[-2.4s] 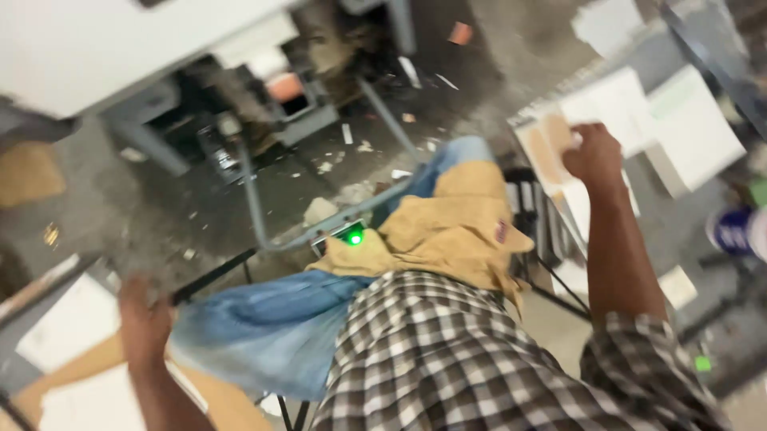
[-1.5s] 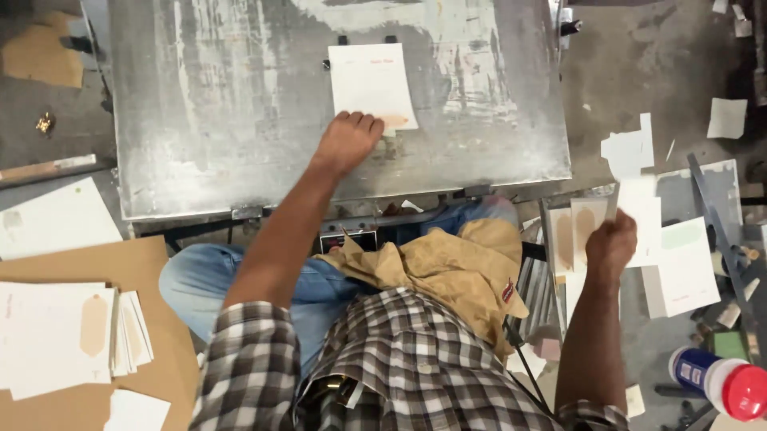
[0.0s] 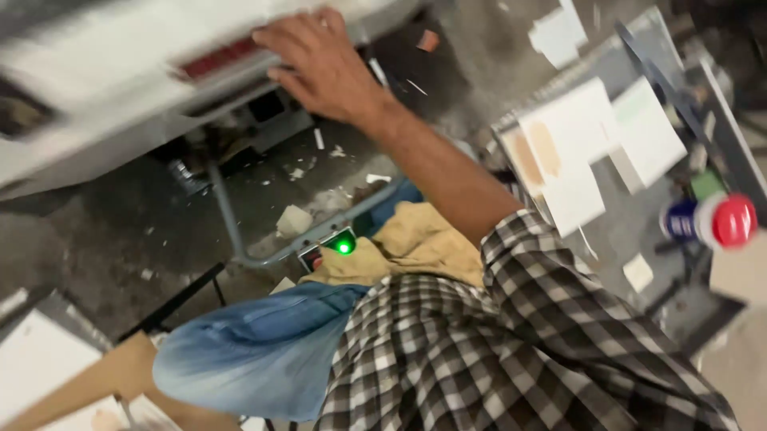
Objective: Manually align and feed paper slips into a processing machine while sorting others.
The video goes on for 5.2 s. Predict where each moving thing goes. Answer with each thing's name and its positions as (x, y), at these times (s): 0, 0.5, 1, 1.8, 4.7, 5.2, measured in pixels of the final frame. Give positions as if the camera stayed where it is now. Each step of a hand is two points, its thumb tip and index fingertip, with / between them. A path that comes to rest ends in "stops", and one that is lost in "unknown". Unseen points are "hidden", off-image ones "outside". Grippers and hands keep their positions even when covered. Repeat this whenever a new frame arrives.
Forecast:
white paper slip with peach patch: hidden hidden hidden (254, 77) hidden outside
white paper slip with peach patch: (568, 132) (587, 127) (581, 129) (576, 135) hidden hidden
right hand: (279, 76)/(267, 34) (521, 163)/(561, 130) (533, 167)/(547, 140) (549, 157)/(545, 145) (541, 179)/(554, 153) (552, 168)/(548, 160)

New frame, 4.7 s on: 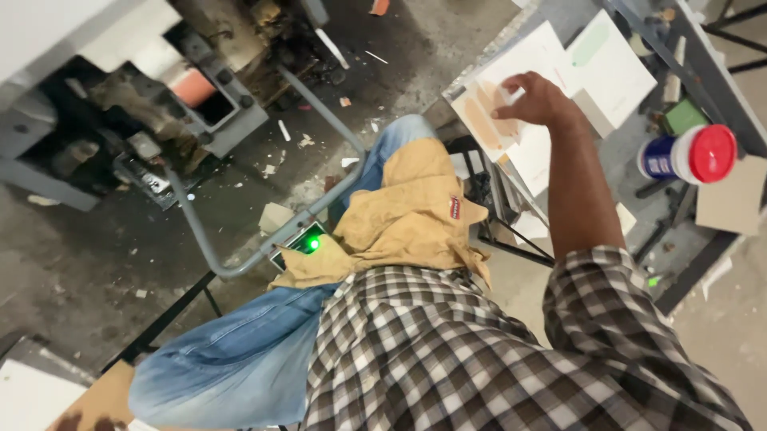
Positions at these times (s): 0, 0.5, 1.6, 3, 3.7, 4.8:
white paper slip with peach patch: (527, 68) (526, 80) (165, 142) hidden hidden (106, 155)
white paper slip with peach patch: hidden hidden (529, 61) (529, 61) (530, 63) (498, 22)
left hand: (102, 402)/(87, 399) (156, 115)/(141, 95) outside unknown
right hand: (496, 119)/(506, 88) (507, 105)/(502, 96) (270, 149)/(245, 141) (449, 92)/(479, 41) (494, 109)/(507, 77) (492, 62)/(487, 47)

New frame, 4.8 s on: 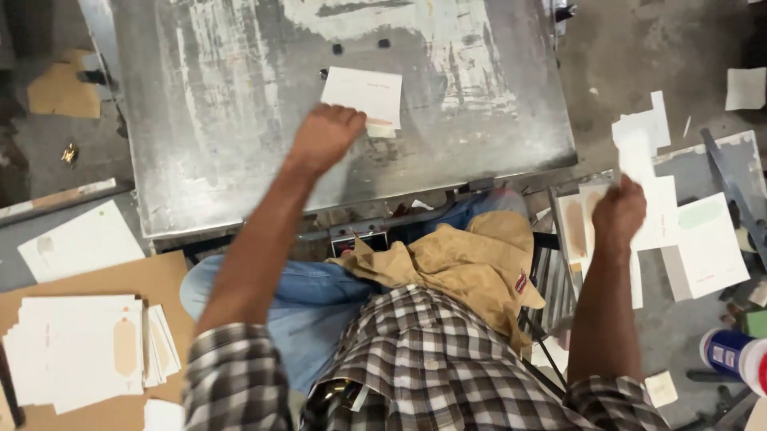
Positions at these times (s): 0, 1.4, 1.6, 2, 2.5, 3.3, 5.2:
white paper slip with peach patch: (362, 98) (84, 323) hidden hidden hidden (86, 353) hidden
white paper slip with peach patch: (635, 162) hidden hidden hidden hidden (361, 82) hidden
white paper slip with peach patch: hidden (628, 190) (628, 190) (664, 203) (659, 212) (638, 205) hidden
left hand: (350, 129)/(356, 119) (149, 340)/(132, 337) unknown

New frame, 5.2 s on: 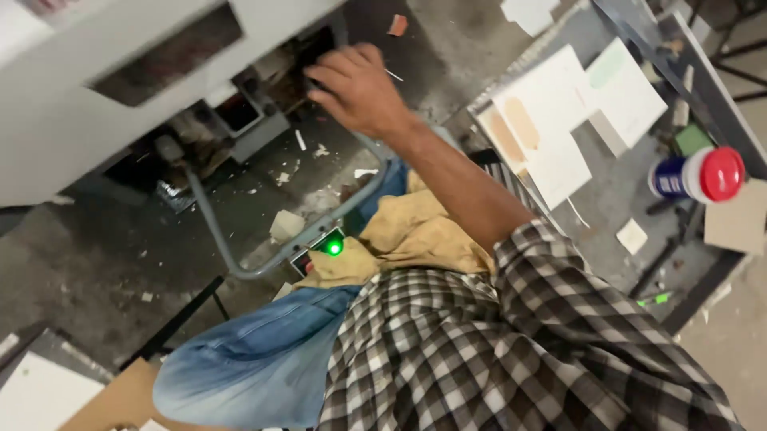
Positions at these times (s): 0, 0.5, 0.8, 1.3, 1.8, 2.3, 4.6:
white paper slip with peach patch: hidden hidden hidden hidden (221, 119) (111, 249) hidden
white paper slip with peach patch: (545, 101) (565, 102) (571, 108) (554, 120) (551, 112) (268, 132) hidden
white paper slip with peach patch: hidden hidden hidden hidden hidden (517, 122) (564, 104)
right hand: (317, 95)/(315, 69) (512, 145)/(535, 119) (524, 149)/(536, 123) (531, 150)/(528, 139) (537, 130)/(533, 121) (341, 145)/(316, 136) (526, 146)/(535, 123)

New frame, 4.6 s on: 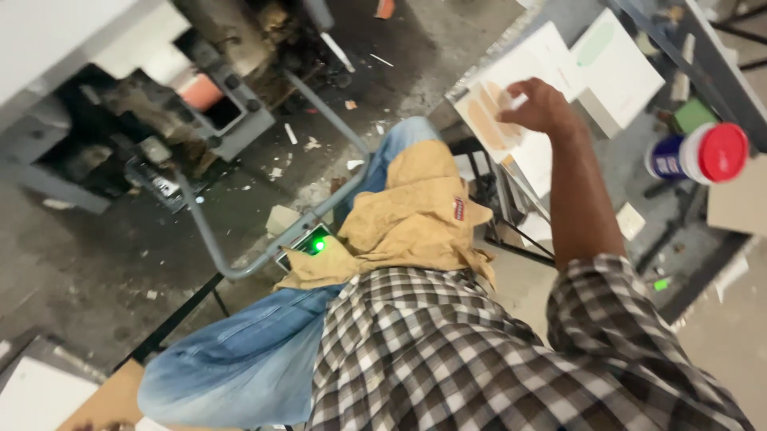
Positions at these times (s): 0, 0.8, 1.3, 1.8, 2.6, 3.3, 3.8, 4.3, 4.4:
white paper slip with peach patch: hidden (139, 143) (60, 243) outside outside hidden hidden outside outside
white paper slip with peach patch: (535, 72) (526, 84) (259, 89) (170, 140) hidden hidden hidden (142, 89) (194, 119)
white paper slip with peach patch: hidden hidden (506, 98) (506, 98) (529, 83) (549, 70) (547, 79) (545, 99) (553, 98)
left hand: (114, 404)/(94, 398) (238, 164)/(205, 140) (160, 209)/(162, 201) outside outside unknown
right hand: (504, 120)/(513, 94) (525, 102)/(520, 98) (341, 113)/(314, 98) (246, 154)/(223, 153) (288, 111)/(270, 93) (500, 122)/(529, 89) (513, 128)/(521, 101) (530, 124)/(527, 115) (546, 119)/(543, 109)

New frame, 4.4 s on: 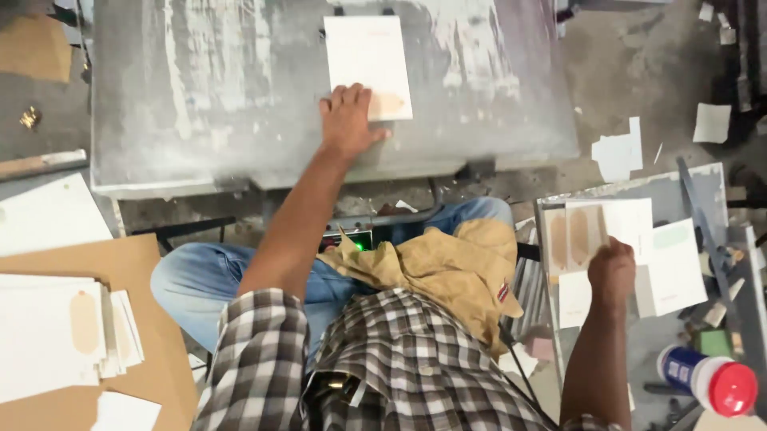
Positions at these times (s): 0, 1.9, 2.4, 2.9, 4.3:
white paper slip with peach patch: (368, 67) hidden hidden hidden (28, 325)
white paper slip with peach patch: (626, 232) hidden hidden hidden (180, 150)
white paper slip with peach patch: hidden (657, 220) (647, 222) (635, 221) (365, 84)
right hand: (606, 247)/(607, 239) (573, 187)/(603, 172) (585, 240)/(603, 230) (583, 239)/(598, 228) (392, 132)/(375, 118)

